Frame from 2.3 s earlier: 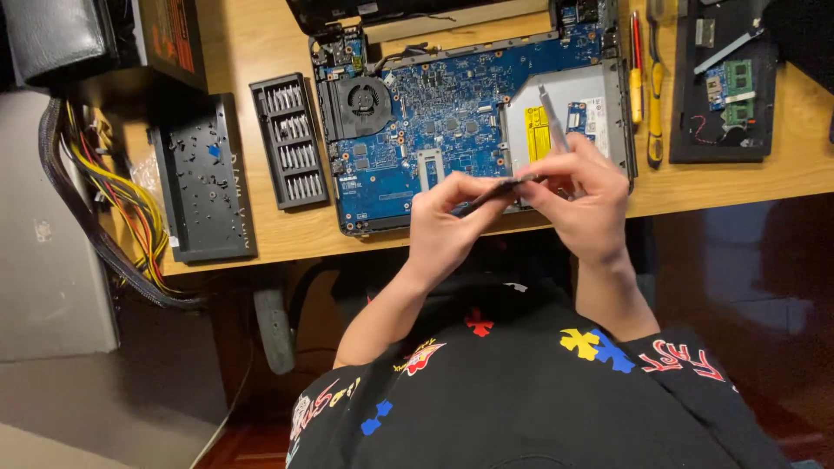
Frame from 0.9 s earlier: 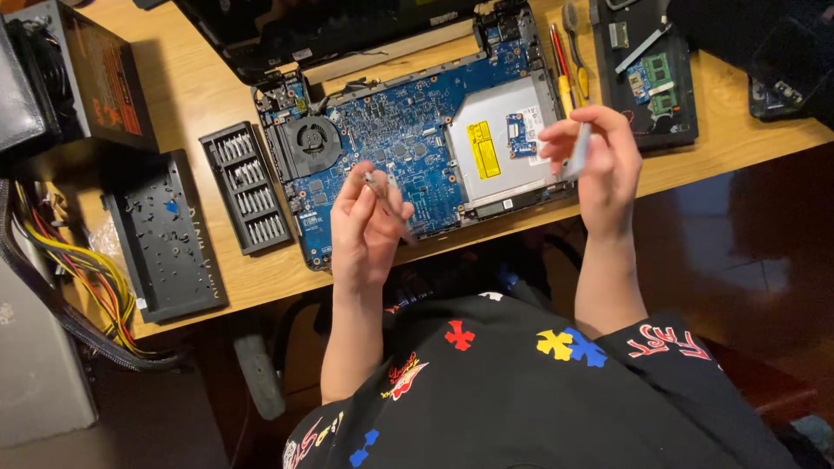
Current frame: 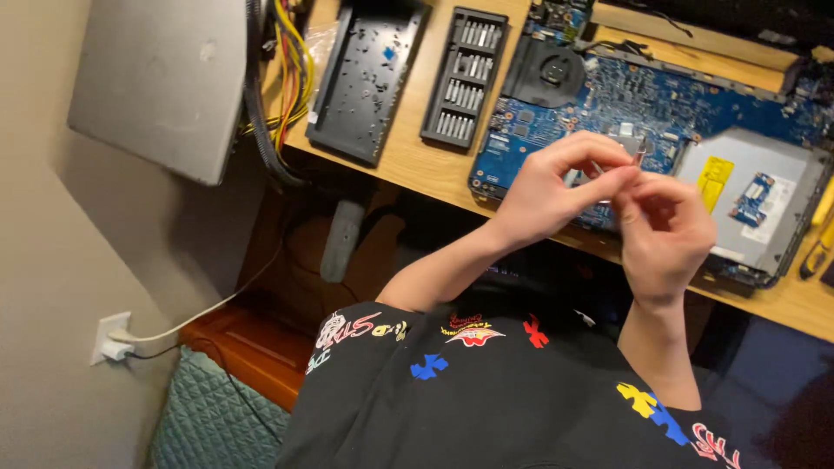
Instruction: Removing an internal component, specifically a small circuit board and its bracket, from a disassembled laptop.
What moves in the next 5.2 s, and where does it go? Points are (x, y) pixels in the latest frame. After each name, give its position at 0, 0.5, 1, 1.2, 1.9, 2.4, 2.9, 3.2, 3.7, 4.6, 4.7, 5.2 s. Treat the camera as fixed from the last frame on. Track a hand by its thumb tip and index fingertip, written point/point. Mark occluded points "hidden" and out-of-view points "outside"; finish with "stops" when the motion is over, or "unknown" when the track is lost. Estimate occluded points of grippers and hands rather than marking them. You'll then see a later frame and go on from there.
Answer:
square metal bracket plate: (623, 150) (623, 150) (623, 150) (623, 150) (626, 173) (614, 177) (632, 199) (634, 200) (643, 206) (654, 209) stops
yellow-handled screwdriver: (826, 197) (826, 197) (826, 197) (826, 197) outside (729, 273) (657, 245) (660, 248) (661, 253) (645, 268) (663, 267) (643, 279)
silver precision screwdriver: (598, 168) (525, 130) (464, 98) (443, 87) stops
left hand: (620, 175)/(625, 166) (445, 51)/(431, 52) (512, 94)/(506, 73) (592, 179)/(587, 114) (618, 162)/(609, 113) (616, 155)/(635, 129) (634, 189)/(656, 152) (638, 193)/(661, 152) (641, 190)/(669, 151) (633, 196)/(657, 153) stops
right hand: (624, 194)/(643, 193) (638, 197)/(645, 183) outside outside (829, 243)/outside (721, 275)/(760, 279) (655, 241)/(671, 222) (657, 239)/(672, 225) (651, 238)/(672, 227) (642, 244)/(663, 234) (646, 243)/(667, 233) (646, 251)/(664, 239)

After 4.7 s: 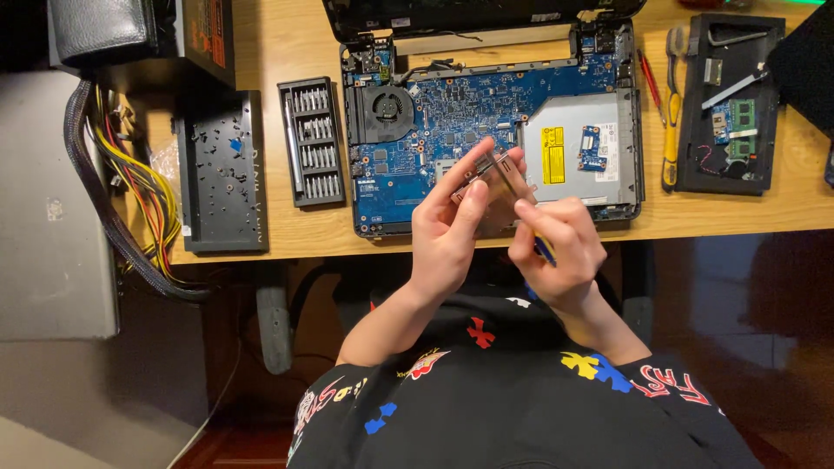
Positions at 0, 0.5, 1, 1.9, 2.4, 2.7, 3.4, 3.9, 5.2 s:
square metal bracket plate: (496, 191) (497, 188) (498, 208) (482, 174) (508, 169) (491, 156) stops
small blue circuit board: (592, 149) (592, 149) (592, 149) (592, 149) (575, 151) (568, 159) (553, 176) (561, 185) (541, 188)
yellow-handled screwdriver: (537, 234) (527, 251) (536, 232) (586, 195) (611, 176) (611, 165) (603, 173) (615, 179) (590, 191)
left hand: (481, 187)/(489, 140) (479, 185)/(484, 140) (461, 192)/(464, 189) (449, 155)/(443, 127) (502, 164)/(503, 129) (545, 179)/(548, 137) (548, 180)/(556, 169) (542, 190)/(555, 188) (522, 184)/(540, 191)
right hand: (517, 218)/(520, 208) (520, 225)/(522, 213) (517, 222)/(513, 205) (577, 174)/(605, 147) (573, 177)/(589, 156) (575, 184)/(585, 164) (560, 196)/(577, 174) (542, 210)/(584, 179) (518, 221)/(561, 193)

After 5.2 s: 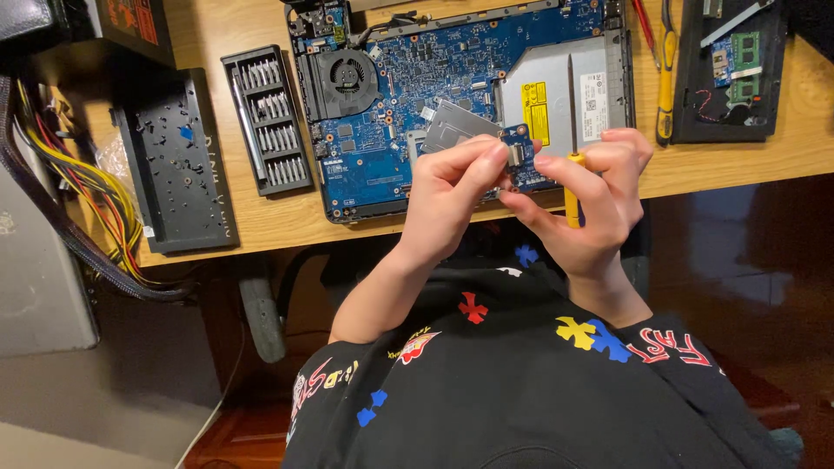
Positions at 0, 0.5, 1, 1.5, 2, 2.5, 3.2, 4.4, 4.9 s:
small blue circuit board: (521, 158) (525, 160) (498, 161) (492, 149) (480, 154) (478, 170) stops
yellow-handled screwdriver: (575, 159) (578, 161) (563, 186) (619, 213) (577, 202) (555, 220) (548, 230) (545, 230) (542, 235)
left hand: (500, 155)/(520, 161) (507, 158)/(534, 155) (487, 154)/(506, 151) (480, 150)/(487, 137) (471, 149)/(480, 140) (471, 164)/(480, 151) (469, 167)/(479, 149) (469, 163)/(477, 132) (467, 164)/(476, 135)
right hand: (498, 197)/(543, 163) (498, 199)/(548, 169) (497, 210)/(548, 159) (584, 241)/(596, 185) (548, 189)/(554, 174) (530, 202)/(539, 193) (516, 206)/(522, 200) (510, 207)/(518, 200) (508, 208)/(516, 200)

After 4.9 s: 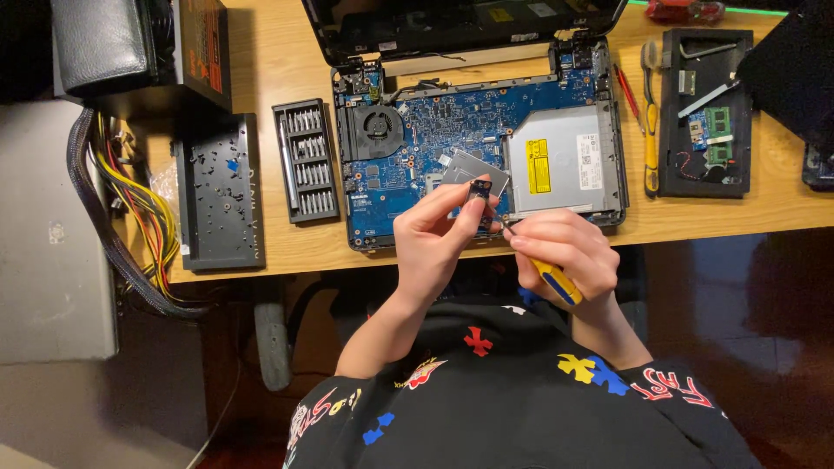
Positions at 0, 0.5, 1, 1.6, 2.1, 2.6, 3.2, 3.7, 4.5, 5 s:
small blue circuit board: (483, 205) (484, 207) (485, 211) (471, 221) (470, 225) (472, 223) (473, 213) (460, 201) (470, 201) (459, 194)
yellow-handled screwdriver: (542, 266) (546, 264) (559, 267) (552, 272) (553, 275) (558, 273) (569, 269) (627, 137) stops
yellow and gray toothbrush: (650, 119) (650, 119) (650, 119) (650, 119) (650, 119) (650, 119) (650, 119) (650, 119) (681, 101) (703, 78)
left hand: (478, 204)/(486, 180) (478, 206)/(486, 181) (488, 243)/(502, 196) (474, 262)/(481, 186) (472, 266)/(483, 186) (476, 265)/(484, 184) (477, 253)/(480, 177) (469, 231)/(466, 167) (479, 231)/(476, 168) (478, 226)/(457, 164)
right hand: (513, 242)/(520, 235) (515, 242)/(522, 237) (526, 243)/(532, 236) (521, 251)/(524, 248) (521, 249)/(527, 246) (522, 257)/(527, 253) (544, 241)/(544, 235) (637, 138)/(628, 125) (645, 116)/(655, 107) (654, 120)/(659, 102)

